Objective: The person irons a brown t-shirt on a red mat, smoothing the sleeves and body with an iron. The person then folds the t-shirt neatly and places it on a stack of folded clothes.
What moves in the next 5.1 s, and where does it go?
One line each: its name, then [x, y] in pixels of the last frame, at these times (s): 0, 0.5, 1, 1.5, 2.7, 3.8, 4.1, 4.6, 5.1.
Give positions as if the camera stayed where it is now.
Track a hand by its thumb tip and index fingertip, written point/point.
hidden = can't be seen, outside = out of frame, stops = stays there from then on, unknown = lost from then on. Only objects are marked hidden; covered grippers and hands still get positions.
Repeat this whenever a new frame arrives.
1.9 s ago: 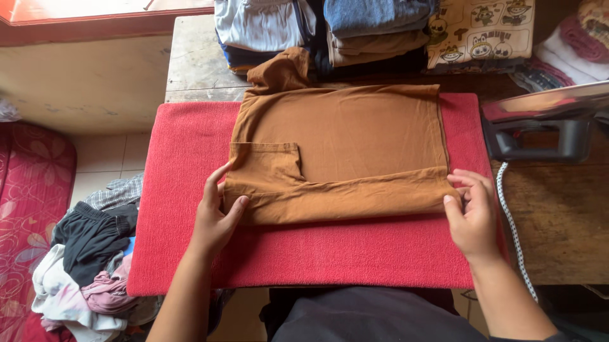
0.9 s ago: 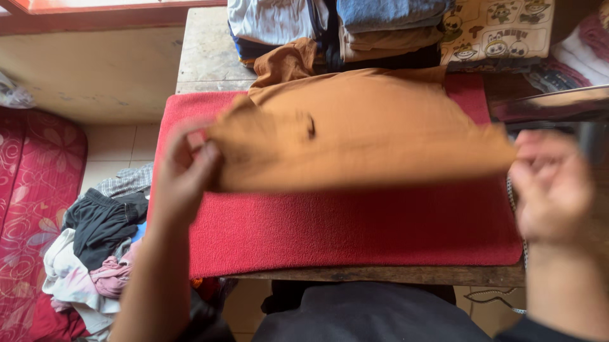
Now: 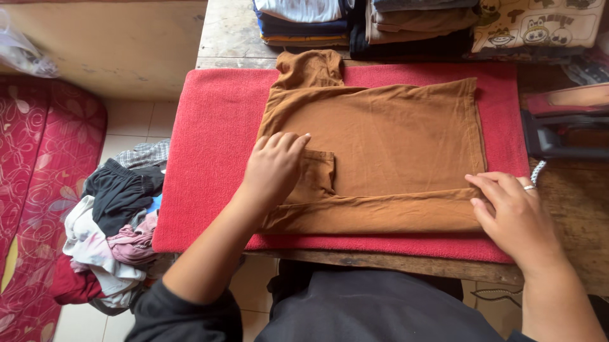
brown t-shirt: [371, 157] [370, 154] [349, 150] [372, 149] [362, 152] stops
black and silver clothes iron: [571, 123] [571, 123] [571, 123] [571, 123] [571, 123] [584, 106] [435, 213] [430, 199] [387, 214]
left hand: [291, 152]/[299, 137] [287, 141]/[284, 129] [236, 192]/[229, 189] [260, 206]/[254, 205] [345, 224]/[345, 200] [283, 201]/[273, 172] [260, 194]/[239, 176] [255, 189]/[238, 196] [247, 186]/[235, 189]
right hand: [472, 199]/[470, 178] [486, 185]/[495, 172] [497, 198]/[500, 187] [491, 214]/[504, 204] [396, 225]/[387, 202] [587, 134]/outside [446, 217]/[438, 197] [440, 208]/[434, 191] [395, 213]/[387, 198]

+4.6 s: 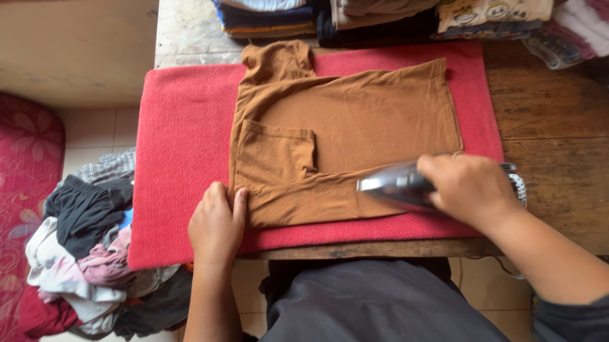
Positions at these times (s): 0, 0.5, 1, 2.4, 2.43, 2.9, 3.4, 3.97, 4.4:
brown t-shirt: [343, 144] [343, 144] [343, 144] [343, 144] [343, 144] [343, 144] [343, 144] [343, 144] [364, 146]
black and silver clothes iron: [423, 185] [383, 204] [340, 202] [409, 202] [414, 203] [522, 180] [604, 78] stops
left hand: [244, 189]/[226, 198] [235, 187]/[222, 191] [254, 222]/[238, 213] [262, 204]/[248, 193] [274, 200]/[263, 188] [365, 206]/[357, 162] [367, 210]/[361, 166] [342, 194]/[341, 158] [261, 58]/[239, 71]
right hand: [431, 193]/[424, 176] [388, 202]/[379, 188] [341, 205]/[346, 189] [408, 197]/[413, 180] [416, 199]/[420, 182] [543, 164]/[559, 146] [607, 100]/outside [590, 123]/outside [442, 69]/[434, 44]

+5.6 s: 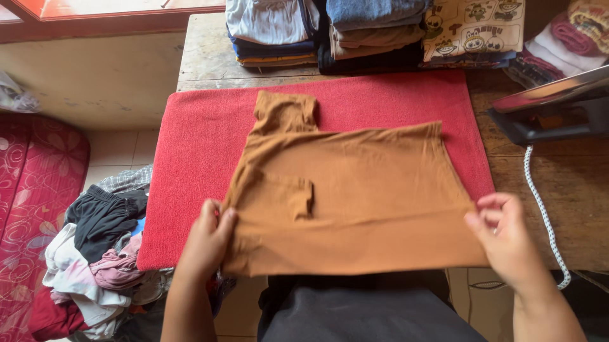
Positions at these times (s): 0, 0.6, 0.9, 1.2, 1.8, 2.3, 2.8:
black and silver clothes iron: [554, 112] [554, 112] [554, 112] [554, 112] [554, 112] [552, 92] [395, 174]
left hand: [232, 208]/[222, 210] [311, 129]/[317, 125] [317, 136]/[323, 128] [302, 119]/[306, 113] [350, 176]/[365, 150] [313, 130]/[325, 118] [304, 119]/[308, 114]
right hand: [469, 216]/[482, 201] [437, 124]/[448, 134] [441, 127]/[449, 131] [443, 128]/[451, 129] [512, 143]/[541, 144] [557, 101]/[585, 91] [377, 175]/[402, 157]

